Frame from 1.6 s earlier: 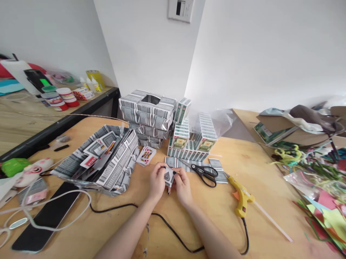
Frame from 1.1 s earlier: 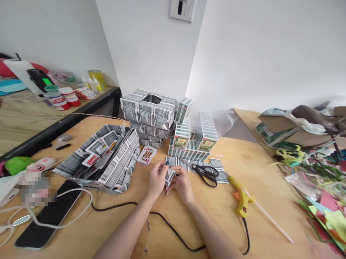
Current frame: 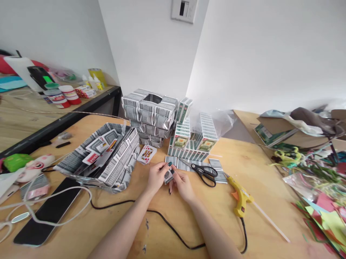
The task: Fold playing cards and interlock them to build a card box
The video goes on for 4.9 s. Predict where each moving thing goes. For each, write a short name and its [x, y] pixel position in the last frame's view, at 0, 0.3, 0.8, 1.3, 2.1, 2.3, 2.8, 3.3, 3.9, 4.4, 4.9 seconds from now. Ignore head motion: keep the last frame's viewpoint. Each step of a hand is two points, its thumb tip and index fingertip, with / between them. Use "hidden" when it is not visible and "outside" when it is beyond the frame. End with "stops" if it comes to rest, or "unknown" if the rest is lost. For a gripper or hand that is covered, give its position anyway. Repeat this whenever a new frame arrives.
folded gray-patterned card module: [169, 175] [172, 177] [172, 178] [171, 176] [176, 170] [177, 171] [177, 171] [176, 170] [175, 169] [173, 170] [173, 174]
left hand: [170, 165]/[173, 167] [173, 167]/[176, 166] [171, 169]/[175, 167] [170, 167]/[174, 167] [172, 170]/[175, 169] [173, 172]/[175, 169] [171, 174]/[174, 169] [171, 173]/[173, 168] [170, 171]/[172, 163] [167, 170]/[170, 160] [168, 168]/[174, 164]
right hand: [173, 171]/[169, 180] [174, 170]/[173, 180] [174, 174]/[171, 177] [174, 177]/[166, 174] [180, 169]/[179, 168] [180, 168]/[179, 169] [183, 170]/[179, 167] [181, 170]/[178, 168] [179, 170]/[177, 167] [178, 171]/[176, 166] [177, 172]/[176, 173]

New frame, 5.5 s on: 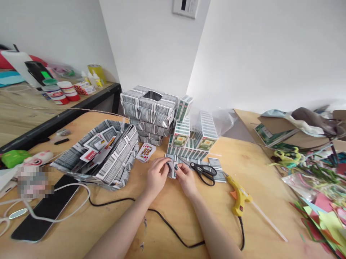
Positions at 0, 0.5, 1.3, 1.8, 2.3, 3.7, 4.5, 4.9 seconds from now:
left hand: [166, 165]/[170, 160] [168, 166]/[169, 160] [174, 176]/[175, 160] [172, 175]/[176, 161] [173, 176]/[177, 161] [170, 165]/[173, 159] [170, 170]/[171, 155] [169, 171]/[175, 159]
right hand: [177, 168]/[177, 170] [184, 165]/[184, 167] [181, 165]/[180, 160] [178, 166]/[177, 160] [178, 167]/[176, 163] [175, 171]/[181, 158] [179, 167]/[181, 155] [179, 165]/[179, 162]

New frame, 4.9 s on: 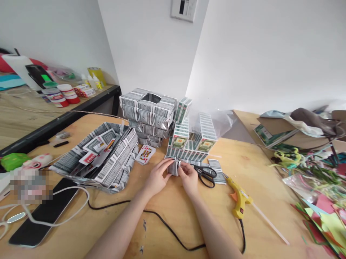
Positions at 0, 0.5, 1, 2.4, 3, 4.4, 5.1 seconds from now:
right hand: [178, 167]/[178, 164] [177, 168]/[175, 166] [177, 168]/[173, 166] [173, 172]/[172, 162] [176, 169]/[175, 169] stops

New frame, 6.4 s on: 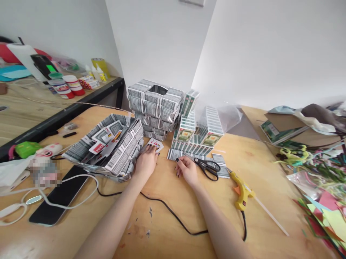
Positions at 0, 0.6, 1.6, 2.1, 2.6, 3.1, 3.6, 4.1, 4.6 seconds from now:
red-suit face playing card: [154, 146] [154, 146] [173, 157] [175, 159] [176, 159] [176, 161] stops
red-suit face playing card: hidden hidden [153, 145] [169, 157] [172, 160] stops
left hand: [156, 154]/[157, 149] [152, 154]/[155, 147] [155, 153]/[158, 148] [169, 162]/[174, 155] [164, 156]/[163, 147] [168, 157]/[169, 155] [168, 157]/[167, 158] stops
right hand: [178, 160]/[178, 162] [176, 161]/[177, 163] [180, 158]/[181, 162] [176, 161]/[172, 157] [177, 161]/[176, 159] stops

